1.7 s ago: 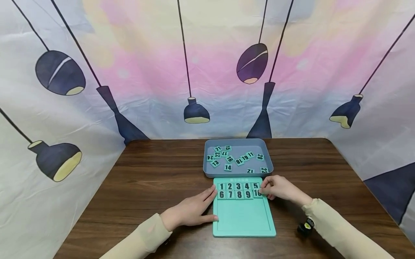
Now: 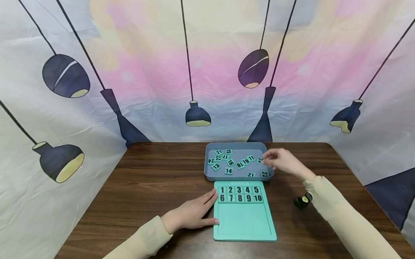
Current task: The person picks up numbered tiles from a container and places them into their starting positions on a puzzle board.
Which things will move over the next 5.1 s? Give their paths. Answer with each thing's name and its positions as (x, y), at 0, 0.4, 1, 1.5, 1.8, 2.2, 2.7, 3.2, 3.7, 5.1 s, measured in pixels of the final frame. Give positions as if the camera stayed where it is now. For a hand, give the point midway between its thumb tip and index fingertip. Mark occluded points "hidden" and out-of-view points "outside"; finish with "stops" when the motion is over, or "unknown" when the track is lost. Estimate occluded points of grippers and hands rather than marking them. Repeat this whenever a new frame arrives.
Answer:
green number 11 tile: (252, 158) (252, 158) (252, 158) (252, 159) (252, 160) (250, 161) (248, 161) (244, 163) (235, 190) (226, 208)
right hand: (257, 161) (252, 138) (245, 150) (243, 156) (244, 160) (244, 160) (240, 157) (240, 159) (231, 187) (223, 210)

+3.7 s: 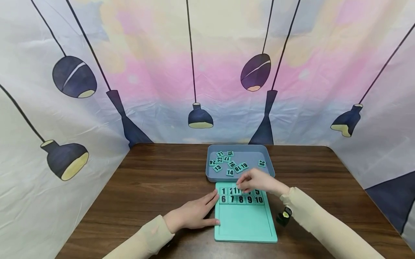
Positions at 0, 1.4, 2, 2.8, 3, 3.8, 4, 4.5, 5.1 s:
green number 11 tile: (237, 191) (227, 209) stops
right hand: (233, 188) (224, 210) (220, 211) (239, 155) (241, 144) (234, 145) (236, 148) (234, 156) (236, 163)

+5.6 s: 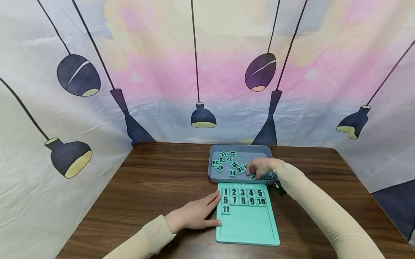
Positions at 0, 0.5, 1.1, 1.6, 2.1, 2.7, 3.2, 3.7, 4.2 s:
green number 12 tile: (255, 177) (255, 175) (251, 170) (243, 201) (247, 212) (241, 212) (235, 210) stops
right hand: (247, 178) (248, 174) (244, 168) (234, 195) (239, 209) (236, 216) (229, 214) (231, 197) (229, 162)

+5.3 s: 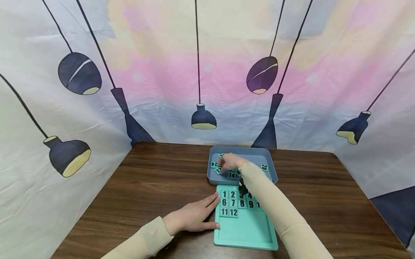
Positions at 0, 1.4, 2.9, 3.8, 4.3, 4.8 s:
green number 13 tile: (219, 170) (238, 173) (244, 214) stops
right hand: (213, 170) (233, 174) (241, 217) (236, 186) (224, 169) (225, 175)

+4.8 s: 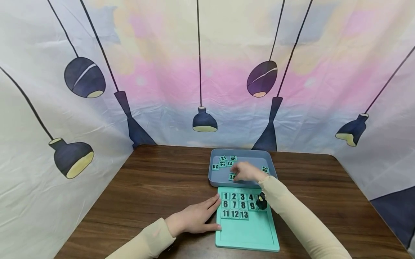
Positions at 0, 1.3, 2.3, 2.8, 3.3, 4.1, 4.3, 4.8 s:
green number 14 tile: (233, 177) (237, 175) (263, 209) (264, 221) (263, 219) (260, 216) stops
right hand: (226, 177) (232, 174) (258, 207) (258, 220) (256, 221) (255, 216) (259, 200) (261, 160)

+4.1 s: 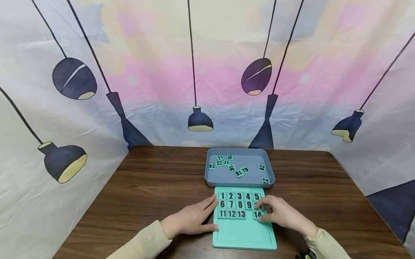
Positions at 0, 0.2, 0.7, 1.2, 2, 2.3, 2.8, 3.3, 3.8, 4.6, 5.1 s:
right hand: (252, 215) (256, 199) (257, 159) (243, 154) (229, 157) (236, 156) (239, 154) (230, 157) (221, 161) (215, 159) (225, 151)

